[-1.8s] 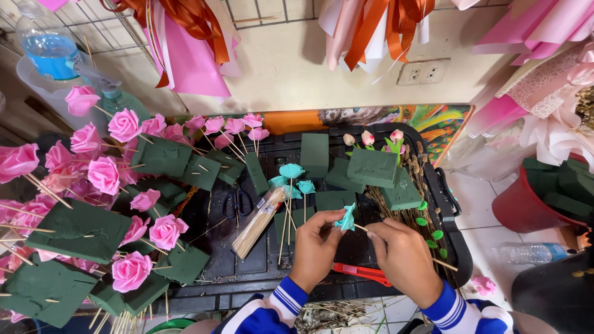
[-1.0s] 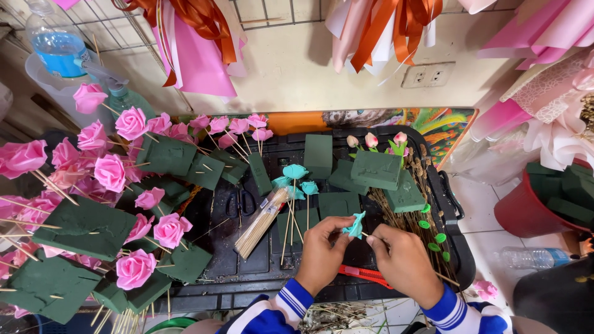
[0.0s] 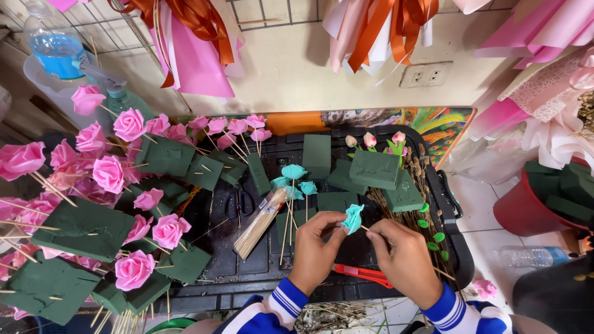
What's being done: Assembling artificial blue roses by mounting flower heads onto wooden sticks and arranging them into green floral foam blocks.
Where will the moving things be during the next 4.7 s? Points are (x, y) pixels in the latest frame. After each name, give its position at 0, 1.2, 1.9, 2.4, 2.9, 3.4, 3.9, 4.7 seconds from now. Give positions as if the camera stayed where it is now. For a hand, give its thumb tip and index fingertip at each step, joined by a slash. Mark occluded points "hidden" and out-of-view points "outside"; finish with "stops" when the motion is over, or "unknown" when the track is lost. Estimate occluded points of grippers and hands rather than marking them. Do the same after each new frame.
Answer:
left hand: (346, 228)/(348, 218) (349, 234)/(355, 224) (349, 235)/(355, 226) (348, 233)/(354, 225) (349, 229)/(352, 221) (352, 234)/(356, 227) (364, 238)/(346, 215) (357, 232)/(346, 221)
right hand: (372, 233)/(372, 241) (370, 238)/(377, 249) (368, 238)/(379, 251) (367, 237)/(373, 252) (371, 234)/(369, 239) (373, 236)/(376, 246) (366, 237)/(361, 242) (371, 240)/(366, 252)

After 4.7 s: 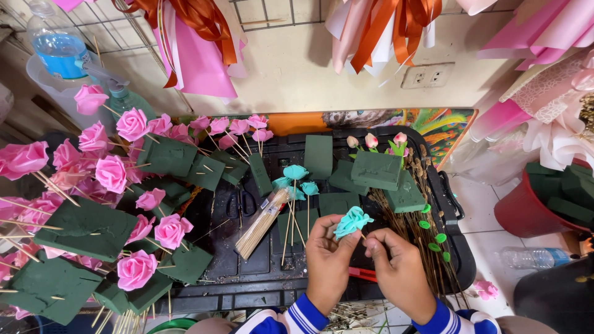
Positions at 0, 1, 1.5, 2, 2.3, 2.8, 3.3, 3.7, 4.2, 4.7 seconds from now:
blue foam rose on a wooden stick: (352, 222) (360, 226) (360, 227) (361, 228) (363, 228) (360, 226) (384, 206) (359, 189) (381, 194) (406, 184)
left hand: (359, 232)/(348, 220) (366, 235)/(355, 227) (366, 237)/(355, 229) (366, 237)/(357, 230) (367, 237)/(357, 229) (367, 237)/(354, 220) (349, 239)/(345, 222) (350, 252)/(359, 256) (358, 254)/(361, 261) (319, 241)/(317, 202)
right hand: (373, 240)/(368, 252) (371, 243)/(373, 251) (371, 241)/(375, 255) (373, 243)/(375, 254) (370, 242)/(376, 257) (367, 236)/(353, 226) (378, 226)/(373, 223) (370, 232)/(365, 221) (363, 236)/(356, 232) (385, 221)/(377, 226)

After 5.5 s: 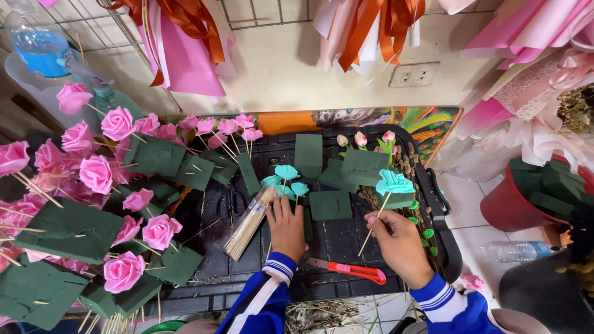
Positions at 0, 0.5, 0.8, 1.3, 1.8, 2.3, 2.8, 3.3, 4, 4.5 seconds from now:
blue foam rose on a wooden stick: (394, 184) (398, 182) (428, 188) (398, 211) (386, 214) (372, 210) (364, 212) (364, 216) (359, 217) (325, 167)
green floral foam block: (303, 223) (315, 218) (336, 228) (345, 238) (343, 239) (339, 238) (338, 238) (338, 237) (337, 237) (342, 234)
left hand: (307, 248)/(298, 209) (312, 234)/(310, 209) (326, 239)/(328, 219) (330, 249)/(340, 231) (331, 250)/(339, 231) (332, 249)/(335, 231) (332, 249)/(335, 230) (333, 248)/(334, 231) (333, 247)/(335, 231) (335, 235)/(331, 217)
right hand: (373, 219)/(365, 224) (376, 218)/(371, 227) (389, 212)/(382, 206) (367, 230)/(363, 223) (359, 231)/(358, 221) (354, 230)/(351, 223) (350, 233)/(346, 226) (353, 232)/(352, 219) (349, 232)/(348, 224) (363, 220)/(361, 207)

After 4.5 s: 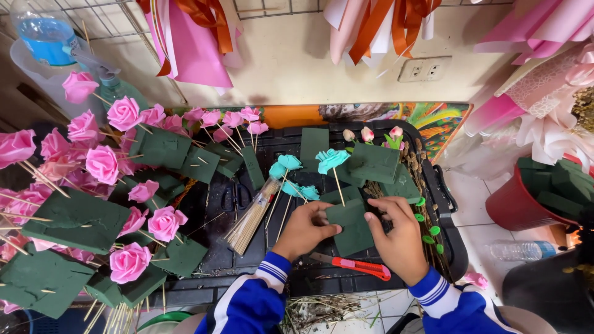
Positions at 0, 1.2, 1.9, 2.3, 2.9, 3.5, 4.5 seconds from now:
blue foam rose on a wooden stick: (331, 161) (345, 178) (196, 126) (234, 135) (295, 142) (305, 146) (369, 221)
green floral foam block: (351, 228) (342, 210) (241, 176) (263, 177) (316, 201) (311, 201) (352, 233)
blue foam rose on a wooden stick: (290, 162) (290, 162) (290, 162) (304, 165) (351, 168) (337, 172) (456, 171)
blue foam rose on a wooden stick: (278, 170) (278, 170) (278, 170) (278, 170) (334, 157) (324, 145) (290, 253)
left hand: (340, 229)/(337, 211) (333, 225)/(331, 204) (238, 184)/(225, 171) (260, 190)/(248, 169) (303, 208)/(298, 182) (302, 207)/(297, 183) (344, 244)/(348, 223)
right hand: (370, 215)/(368, 202) (376, 218)/(377, 206) (314, 200)/(316, 199) (333, 204)/(337, 206) (365, 213)/(362, 212) (359, 199)/(353, 198) (395, 213)/(396, 210)

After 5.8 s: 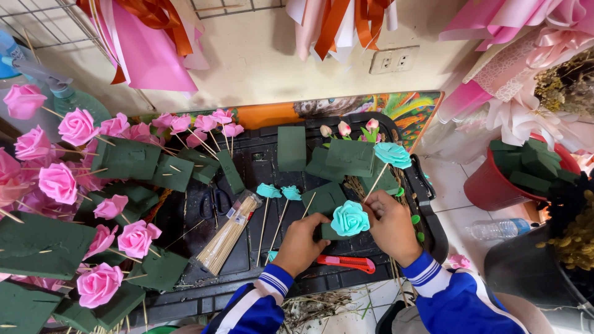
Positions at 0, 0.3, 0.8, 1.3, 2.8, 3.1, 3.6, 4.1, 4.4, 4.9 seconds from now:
blue foam rose on a wooden stick: (350, 219) (350, 218) (350, 219) (361, 246) (355, 225) (354, 224) (347, 205) (353, 215) (350, 218) (276, 167)
green floral foam block: (333, 231) (333, 231) (333, 231) (338, 222) (337, 236) (337, 237) (343, 229) (343, 234) (337, 230) (300, 185)
blue foam rose on a wooden stick: (393, 155) (392, 166) (392, 173) (406, 214) (386, 185) (383, 191) (377, 175) (379, 185) (379, 188) (281, 119)
left hand: (326, 242)/(329, 223) (326, 242)/(328, 223) (327, 242)/(329, 223) (317, 238)/(329, 221) (333, 247)/(336, 227) (334, 246)/(335, 226) (332, 239)/(332, 216) (333, 242)/(333, 221) (329, 238)/(332, 218) (295, 200)/(284, 184)
right hand: (364, 205)/(362, 206) (364, 210)/(360, 210) (370, 204)/(365, 206) (361, 217)/(360, 209) (370, 211)/(370, 213) (369, 218)/(366, 215) (367, 207)/(364, 208) (361, 214)/(366, 215) (361, 214)/(363, 211) (360, 223)/(358, 214)

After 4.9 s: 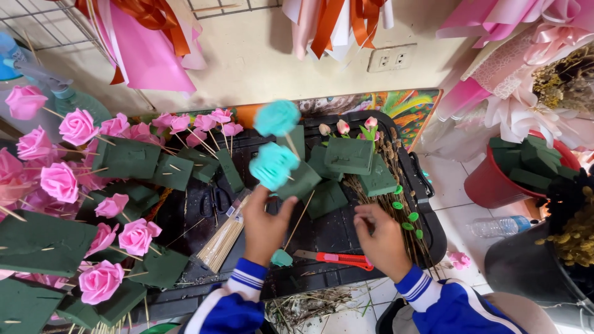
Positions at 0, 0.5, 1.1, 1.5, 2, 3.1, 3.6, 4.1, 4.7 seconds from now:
blue foam rose on a wooden stick: (274, 165) (318, 178) (367, 194) (369, 207) (347, 223) (346, 225) (346, 225) (346, 221) (347, 219)
green floral foam block: (298, 183) (313, 217) (350, 225) (351, 225) (328, 235) stops
blue foam rose on a wooden stick: (277, 118) (327, 144) (387, 166) (389, 177) (369, 192) stops
blue foam rose on a wooden stick: (281, 258) (281, 258) (281, 258) (330, 241) (279, 167) (290, 161) (290, 162) (295, 166) (304, 175)
left hand: (293, 198)/(282, 182) (306, 230)/(302, 207) (294, 228)/(306, 219) (311, 218)/(314, 217) (301, 195)/(303, 190) (310, 191)/(313, 187) (309, 191)/(313, 187) (313, 194)/(317, 192) (317, 201)/(322, 200)
right hand: (358, 221)/(355, 211) (324, 233)/(342, 192) (355, 228)/(362, 217) (354, 231)/(363, 201) (339, 242)/(345, 219) (339, 242)/(341, 222) stops

